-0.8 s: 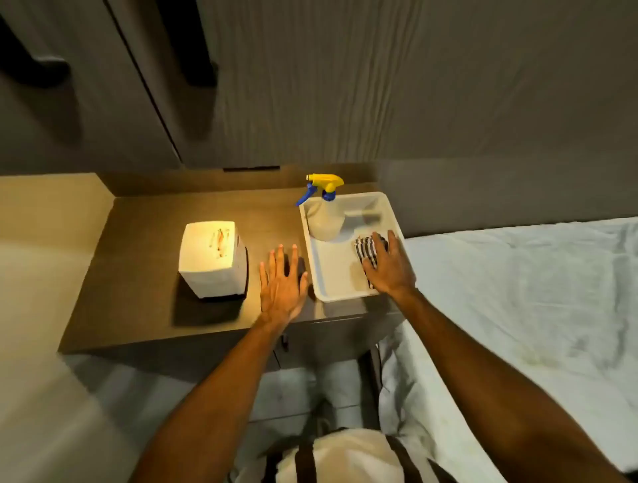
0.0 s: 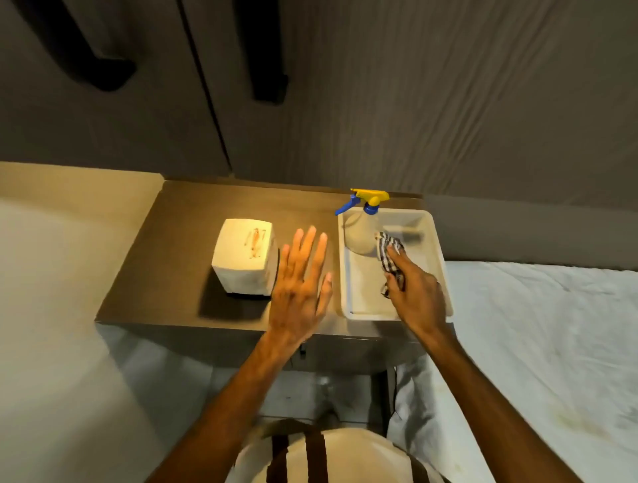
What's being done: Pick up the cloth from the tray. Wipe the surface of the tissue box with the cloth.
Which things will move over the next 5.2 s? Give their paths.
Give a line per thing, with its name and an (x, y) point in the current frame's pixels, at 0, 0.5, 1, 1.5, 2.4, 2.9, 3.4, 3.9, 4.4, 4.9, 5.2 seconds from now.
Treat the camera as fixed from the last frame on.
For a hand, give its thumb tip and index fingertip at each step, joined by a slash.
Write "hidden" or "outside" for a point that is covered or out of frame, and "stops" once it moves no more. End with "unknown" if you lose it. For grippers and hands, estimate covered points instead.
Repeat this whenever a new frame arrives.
striped cloth: (390, 257) (234, 245) (249, 241) (248, 240) (263, 226) (258, 221) (268, 220) (257, 219) (257, 223) (278, 221) (304, 249)
left hand: (326, 272)/(319, 237) (228, 247)/(230, 220) (229, 247)/(225, 218) (230, 249)/(224, 217) (227, 243)/(223, 217) (227, 243)/(223, 216) (227, 242)/(223, 216) (226, 241)/(222, 216) (226, 242)/(221, 215) (227, 243)/(224, 218) (246, 230)/(243, 202)
right hand: (385, 273)/(394, 243) (227, 261)/(233, 238) (234, 257)/(254, 229) (237, 258)/(253, 228) (258, 239)/(277, 217) (252, 231)/(273, 212) (263, 230)/(283, 212) (253, 229)/(271, 208) (251, 237)/(267, 215) (283, 221)/(288, 212) (313, 249)/(310, 242)

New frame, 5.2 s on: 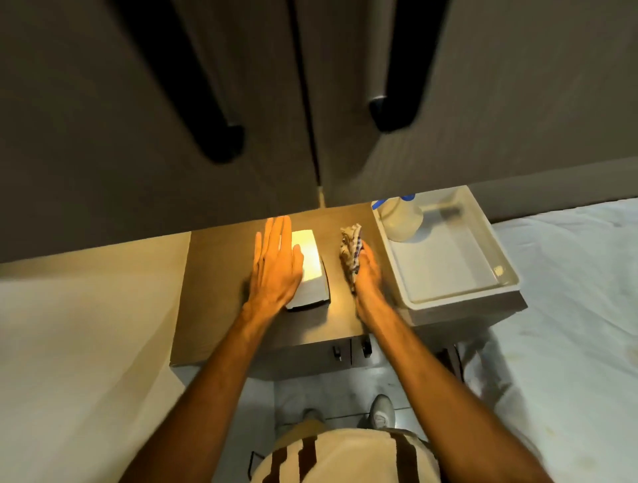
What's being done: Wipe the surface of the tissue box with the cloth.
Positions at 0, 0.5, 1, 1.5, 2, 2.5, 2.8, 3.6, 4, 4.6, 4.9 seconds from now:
striped cloth: (351, 251) (323, 246) (325, 249) (330, 257) (330, 255) (333, 264) (326, 241) (330, 259) (328, 247) (317, 237) (314, 239)
left hand: (295, 246)/(283, 220) (306, 247)/(297, 224) (305, 247)/(296, 224) (304, 249)/(296, 230) (305, 249)/(298, 229) (306, 248)/(298, 227) (304, 248)/(297, 226) (303, 248)/(297, 234) (305, 248)/(299, 234) (307, 244)/(302, 230) (305, 246)/(297, 227)
right hand: (361, 249)/(354, 242) (328, 258)/(326, 244) (327, 263)/(327, 247) (329, 270)/(330, 252) (328, 267)/(331, 250) (328, 281)/(332, 259) (332, 253)/(335, 236) (328, 279)/(330, 260) (331, 258)/(333, 245) (321, 241)/(317, 232) (322, 233)/(317, 227)

